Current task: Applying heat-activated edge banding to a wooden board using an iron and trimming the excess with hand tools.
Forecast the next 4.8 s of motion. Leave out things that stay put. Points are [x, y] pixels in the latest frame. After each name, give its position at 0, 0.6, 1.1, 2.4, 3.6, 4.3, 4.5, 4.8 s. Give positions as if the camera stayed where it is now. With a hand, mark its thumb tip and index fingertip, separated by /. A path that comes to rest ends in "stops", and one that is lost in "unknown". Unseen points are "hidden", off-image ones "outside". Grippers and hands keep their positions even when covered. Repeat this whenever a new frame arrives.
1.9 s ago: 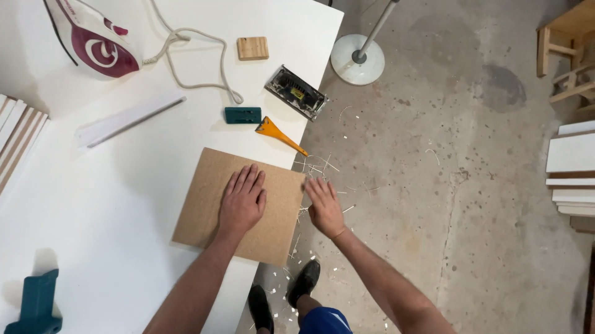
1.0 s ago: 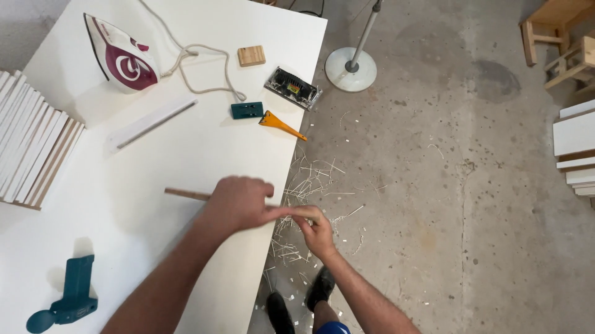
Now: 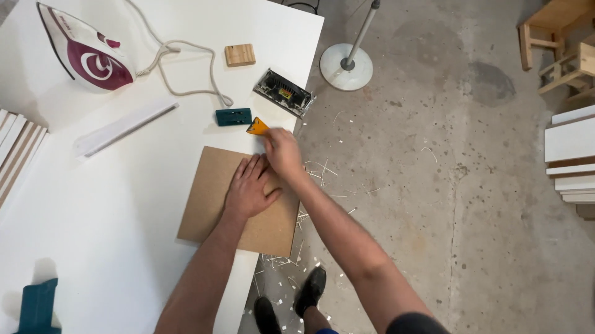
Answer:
small teal edge trimmer: [233, 117] [285, 174] [292, 265] [344, 144] [299, 225] [350, 152] [353, 160] [346, 185]
right hand: [265, 138]/[265, 132] [280, 181]/[290, 152] [294, 257]/[297, 245] [346, 135]/[354, 133] [302, 216]/[306, 207] [347, 143]/[357, 140] [351, 149]/[353, 148] [348, 167]/[340, 180]

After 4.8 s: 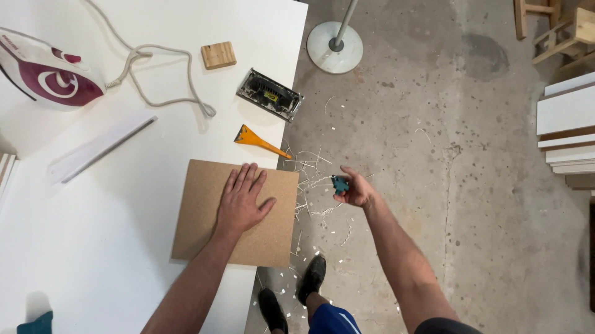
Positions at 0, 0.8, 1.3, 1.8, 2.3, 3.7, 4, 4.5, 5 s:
small teal edge trimmer: [340, 185] [268, 126] [223, 109] stops
black hand sanding block: [270, 95] [270, 95] [269, 92] [301, 269] [297, 202] [284, 251] [294, 198] [292, 235] [287, 273]
left hand: [275, 199]/[265, 173] [275, 200]/[264, 173] [274, 201]/[264, 173] [272, 203]/[262, 173] [266, 201]/[263, 181] [262, 199]/[263, 181] stops
right hand: [341, 166]/[334, 179] [270, 134]/[267, 115] [271, 86]/[279, 80] [310, 257]/[310, 253] [302, 194]/[308, 194] [287, 248]/[297, 249] [297, 186]/[306, 190] [298, 222]/[301, 224] [293, 265]/[296, 268]

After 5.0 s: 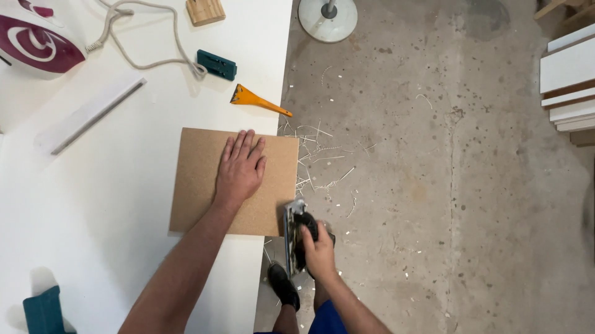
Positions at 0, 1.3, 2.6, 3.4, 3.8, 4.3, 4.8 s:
black hand sanding block: [297, 237] [291, 213] [265, 50] stops
orange scraper: [258, 101] [258, 101] [295, 240] [295, 188] [318, 124] [296, 177] [297, 135]
right hand: [303, 227]/[306, 231] [293, 210]/[305, 208] [295, 238]/[288, 240] [294, 183]/[291, 184] [321, 122]/[317, 122] [299, 181]/[289, 175] [299, 140]/[299, 130]

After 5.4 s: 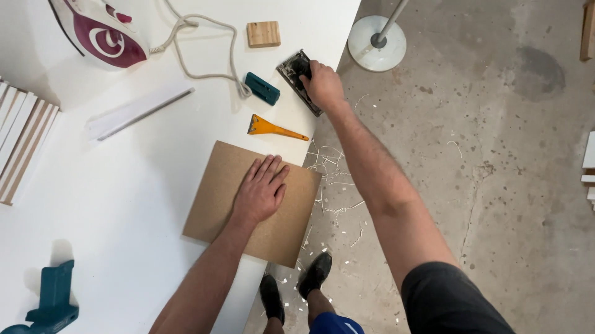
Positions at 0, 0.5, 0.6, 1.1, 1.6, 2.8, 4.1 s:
black hand sanding block: [301, 82] [314, 262] [303, 271] [303, 258] [310, 219] [303, 255] [311, 205]
right hand: [303, 76]/[313, 72] [326, 251]/[328, 244] [312, 265]/[313, 258] [308, 250]/[312, 248] [314, 211]/[321, 214] [310, 242]/[312, 244] [312, 194]/[322, 199]

